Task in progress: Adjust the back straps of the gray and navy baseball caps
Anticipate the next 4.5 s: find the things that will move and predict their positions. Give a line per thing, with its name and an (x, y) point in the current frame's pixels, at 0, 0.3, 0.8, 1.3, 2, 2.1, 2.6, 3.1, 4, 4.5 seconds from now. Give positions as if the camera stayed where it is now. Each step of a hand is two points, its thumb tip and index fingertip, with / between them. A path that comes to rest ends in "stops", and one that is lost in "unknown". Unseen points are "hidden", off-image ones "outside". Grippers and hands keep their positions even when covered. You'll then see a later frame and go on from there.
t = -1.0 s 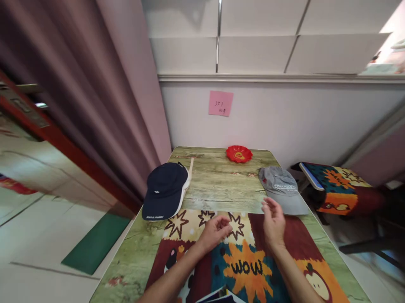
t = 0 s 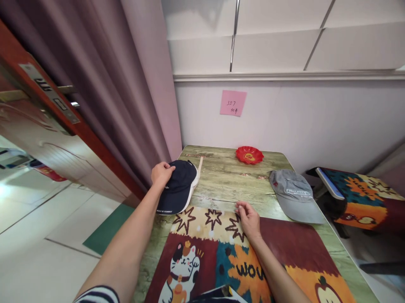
navy baseball cap: (178, 184) (175, 185) (174, 171) (208, 189) (231, 207) (231, 211) (243, 192) (237, 206) (241, 206) (241, 207)
left hand: (173, 167)/(170, 170) (170, 163)/(167, 166) (167, 152)/(163, 155) (204, 159)/(198, 165) (195, 178)/(205, 174) (199, 180)/(205, 177) (223, 180)/(223, 176) (225, 198)/(226, 197) (228, 197)/(227, 193) (230, 195)/(231, 194)
right hand: (240, 206)/(237, 204) (239, 206)/(237, 205) (239, 206)/(237, 205) (235, 195)/(222, 188) (262, 203)/(250, 198) (268, 205)/(254, 201) (267, 198)/(264, 188) (249, 199)/(247, 197) (257, 190)/(255, 192) (249, 190)/(245, 192)

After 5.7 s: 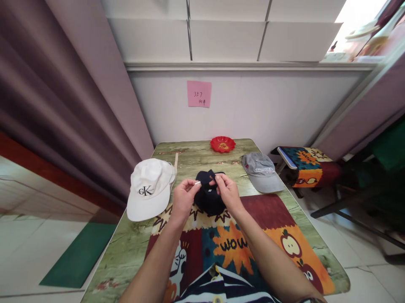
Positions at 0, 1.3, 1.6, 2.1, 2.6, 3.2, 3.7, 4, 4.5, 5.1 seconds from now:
left hand: (203, 184)/(199, 185) (203, 185)/(201, 186) (205, 185)/(203, 187) (207, 187)/(204, 187) (207, 188)/(203, 189) (209, 189)/(205, 189) (210, 190)/(206, 189) stops
right hand: (215, 177)/(211, 180) (210, 186)/(209, 189) (210, 187)/(209, 190) (213, 187)/(211, 191) stops

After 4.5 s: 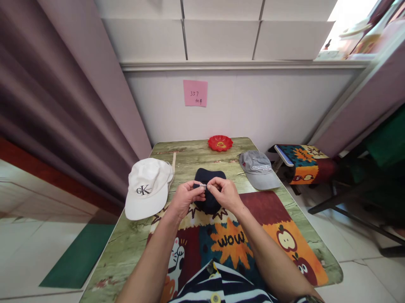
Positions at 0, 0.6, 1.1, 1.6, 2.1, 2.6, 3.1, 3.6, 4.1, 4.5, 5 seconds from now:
navy baseball cap: (209, 191) (209, 191) (208, 191) (208, 192) (207, 192) (208, 193) (209, 195) (208, 197) (209, 198) stops
left hand: (207, 188)/(203, 187) (207, 189)/(202, 187) (206, 189)/(205, 189) (206, 190)/(205, 189) (198, 188)/(197, 190) (203, 191)/(202, 192) (204, 193)/(203, 194) (203, 195)/(202, 196) (204, 195)/(198, 195) (202, 198)/(198, 198) (199, 195)/(197, 196)
right hand: (209, 187)/(208, 189) (210, 186)/(209, 189) (205, 190)/(206, 190) (206, 190)/(205, 188) (218, 190)/(221, 196) (210, 193)/(208, 193) (207, 194)/(207, 197) (209, 193)/(206, 196) (202, 200)/(200, 193) (202, 200)/(200, 195) (226, 186)/(217, 190)

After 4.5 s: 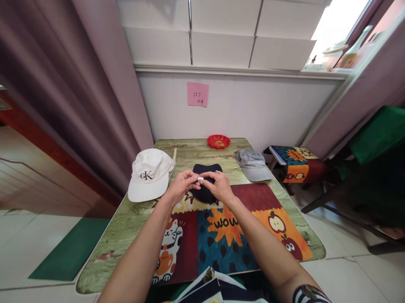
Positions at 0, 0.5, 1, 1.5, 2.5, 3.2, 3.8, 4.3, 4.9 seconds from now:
left hand: (201, 176)/(196, 179) (198, 175)/(195, 178) (199, 177)/(197, 180) (200, 177)/(197, 180) (202, 183)/(201, 182) (201, 182)/(198, 184) (201, 183)/(198, 184) (183, 175)/(185, 172) (186, 174)/(190, 169)
right hand: (200, 181)/(199, 177) (222, 169)/(214, 174) (204, 183)/(203, 178) (200, 183)/(199, 179) (216, 183)/(216, 186) (216, 181)/(217, 186) (216, 182)/(216, 187) (233, 178)/(225, 174) (231, 178)/(226, 177)

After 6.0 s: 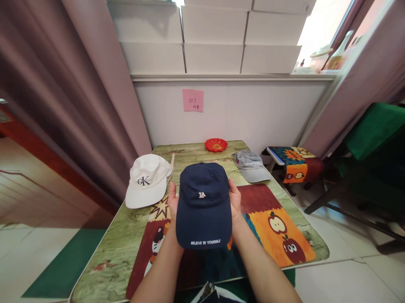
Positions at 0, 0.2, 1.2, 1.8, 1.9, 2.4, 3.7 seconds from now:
navy baseball cap: (204, 204) (207, 198) (205, 200) (195, 183) (195, 183) (225, 156) (252, 162)
left hand: (174, 182)/(199, 176) (181, 182)/(203, 181) (170, 187)/(194, 177) (173, 177)/(186, 166) (174, 178)/(186, 168) (191, 187)/(204, 183) (198, 188)/(206, 182)
right hand: (229, 178)/(214, 175) (227, 177)/(211, 176) (225, 183)/(211, 181) (227, 188)/(214, 187) (221, 193)/(216, 189) (240, 163)/(238, 160) (263, 175)/(266, 178)

